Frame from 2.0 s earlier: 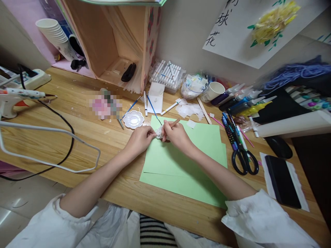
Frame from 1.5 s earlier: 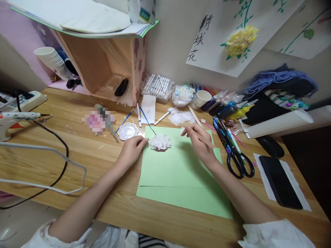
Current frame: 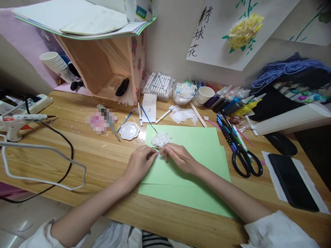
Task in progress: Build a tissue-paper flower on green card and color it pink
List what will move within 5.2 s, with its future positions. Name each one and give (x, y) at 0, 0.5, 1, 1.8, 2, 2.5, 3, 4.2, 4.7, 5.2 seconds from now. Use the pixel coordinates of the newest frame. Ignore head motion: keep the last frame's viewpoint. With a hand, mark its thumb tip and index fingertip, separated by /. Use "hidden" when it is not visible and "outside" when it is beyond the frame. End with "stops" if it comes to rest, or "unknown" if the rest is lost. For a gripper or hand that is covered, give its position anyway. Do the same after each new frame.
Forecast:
wooden craft stick: (175, 154) (177, 153) (173, 158) (169, 140) (169, 143) (167, 136) (196, 128) (187, 155) (177, 155) (177, 151)
small white tissue square: (159, 154) (158, 150) (157, 149) (157, 145) hidden hidden hidden hidden hidden hidden
small white tissue square: hidden hidden hidden hidden hidden hidden hidden (161, 157) (158, 152) (158, 150)
left hand: (156, 154)/(157, 156) (154, 148)/(154, 149) (153, 146)/(154, 148) (153, 146)/(152, 147) (153, 145)/(152, 148) (151, 144)/(152, 148) (146, 140)/(142, 151) (157, 156)/(156, 160) (154, 151)/(154, 155) (156, 150)/(155, 152)
right hand: (167, 148)/(161, 157) (171, 146)/(163, 155) (164, 152)/(162, 159) (162, 133)/(161, 147) (163, 138)/(162, 151) (160, 129)/(160, 145) (189, 124)/(185, 125) (176, 150)/(168, 156) (169, 150)/(164, 157) (168, 147)/(163, 153)

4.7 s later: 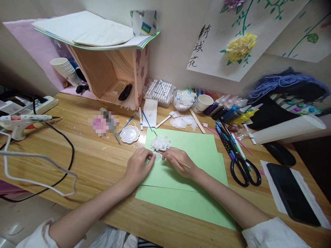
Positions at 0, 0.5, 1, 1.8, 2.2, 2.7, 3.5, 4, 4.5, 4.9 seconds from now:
wooden craft stick: (176, 160) (175, 157) (181, 163) (176, 160) (175, 155) (168, 136) (190, 133) (200, 129) (182, 159) (180, 161)
small white tissue square: hidden hidden hidden hidden hidden hidden hidden (187, 126) (165, 159) (163, 163)
left hand: (153, 156)/(153, 159) (155, 154)/(154, 157) (156, 154)/(156, 154) (152, 148)/(152, 149) (150, 147)/(152, 148) (150, 148)/(152, 148) (154, 151)/(158, 139) (156, 156)/(163, 143) (162, 162)/(161, 160) (162, 161)/(161, 160)
right hand: (167, 155)/(163, 162) (167, 152)/(162, 158) (177, 158)/(169, 165) (168, 155)/(165, 162) (168, 148)/(164, 157) (159, 130)/(160, 146) (184, 129)/(183, 130) (190, 126)/(193, 126) (169, 160)/(173, 159) (168, 163)/(170, 161)

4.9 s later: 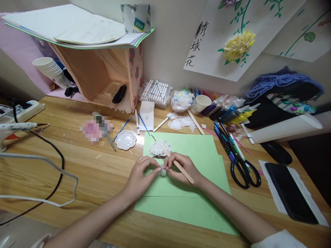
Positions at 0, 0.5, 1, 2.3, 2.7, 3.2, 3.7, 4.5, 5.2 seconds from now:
wooden craft stick: (180, 168) (179, 168) (177, 176) (191, 149) (185, 131) (188, 127) (186, 130) (189, 129) (187, 168)
small white tissue square: (163, 171) (162, 171) (155, 159) hidden hidden hidden hidden hidden hidden
small white tissue square: hidden hidden hidden hidden hidden hidden hidden (179, 125) (165, 167)
left hand: (161, 168)/(160, 168) (158, 167)/(156, 163) (154, 158)/(152, 155) (150, 155)/(150, 154) (150, 154)/(150, 154) (150, 155)/(150, 155) (151, 155)/(150, 155) (150, 155)/(150, 155) (161, 169)/(161, 164)
right hand: (168, 170)/(170, 169) (169, 167)/(169, 167) (171, 171)/(166, 177) (181, 138)/(176, 150) (179, 129)/(178, 128) (181, 125)/(181, 125) (182, 128)/(181, 127) (183, 127)/(184, 128) (170, 167)/(176, 166)

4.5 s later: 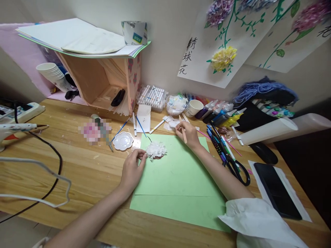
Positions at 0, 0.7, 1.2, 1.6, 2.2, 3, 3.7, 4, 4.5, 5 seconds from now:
wooden craft stick: (183, 131) (180, 166) (170, 167) (172, 164) (169, 169) (165, 155) (164, 153) (168, 148) (188, 133) (185, 132)
small white tissue square: (174, 127) (160, 166) (153, 167) (154, 158) (153, 159) (151, 159) hidden hidden hidden hidden
left hand: (146, 155)/(146, 155) (156, 167)/(156, 163) (151, 170)/(151, 171) (150, 159)/(149, 160) (150, 157)/(149, 157) (146, 155)/(147, 159) (145, 155)/(147, 158) (145, 155)/(147, 159) (144, 154)/(146, 159) (141, 152)/(144, 157)
right hand: (177, 129)/(178, 130) (164, 165)/(170, 164) (163, 162)/(158, 170) (166, 157)/(160, 165) (161, 165)/(159, 172) (156, 148)/(157, 163) (157, 148)/(157, 162) (158, 141)/(157, 155) (180, 129)/(176, 134) (178, 130)/(177, 130)

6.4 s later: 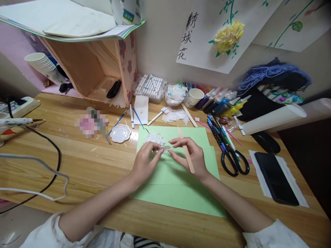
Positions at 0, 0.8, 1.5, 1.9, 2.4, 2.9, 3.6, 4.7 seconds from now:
wooden craft stick: (186, 151) (186, 119) (175, 159) (169, 155) (175, 155) (169, 156) (165, 145) (183, 139)
small white tissue square: (165, 148) (150, 139) (152, 168) (152, 158) (151, 150) (151, 152) (150, 150) hidden
small white tissue square: hidden (175, 121) (188, 143) (188, 143) (188, 143) (188, 143) (188, 143) hidden
left hand: (162, 150)/(161, 151) (150, 140)/(152, 139) (151, 164)/(152, 167) (150, 158)/(151, 158) (148, 149)/(148, 150) (149, 149)/(148, 150) (147, 148)/(147, 149) (144, 146)/(145, 149)
right hand: (171, 152)/(176, 149) (178, 119)/(179, 118) (170, 153)/(162, 162) (162, 148)/(155, 156) (167, 148)/(160, 157) (161, 151)/(157, 159) (153, 137)/(155, 152) (173, 134)/(171, 141)

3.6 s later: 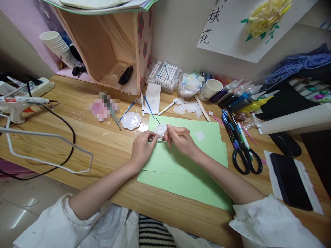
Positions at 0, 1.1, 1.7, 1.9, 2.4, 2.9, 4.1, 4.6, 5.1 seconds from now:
wooden craft stick: (177, 134) (197, 130) (212, 141) (214, 138) (209, 140) (216, 141) (220, 147) (222, 147) (227, 138)
small white tissue square: (200, 136) hidden (200, 134) (200, 134) (200, 135) (197, 138) (198, 141) (199, 141) (187, 143)
left hand: (157, 136)/(157, 138) (154, 134)/(155, 137) (183, 143)/(182, 149) (190, 143)/(190, 148) (184, 142)/(184, 147) (191, 142)/(192, 145) (195, 141)/(195, 144) (193, 141)/(193, 144) (182, 144)/(182, 146)
right hand: (166, 125)/(166, 141) (187, 123)/(183, 130) (204, 138)/(206, 140) (204, 138)/(207, 137) (202, 139)/(204, 139) (203, 137)/(209, 139) (202, 142)/(209, 143) (205, 140)/(212, 142) (211, 134)/(216, 135)

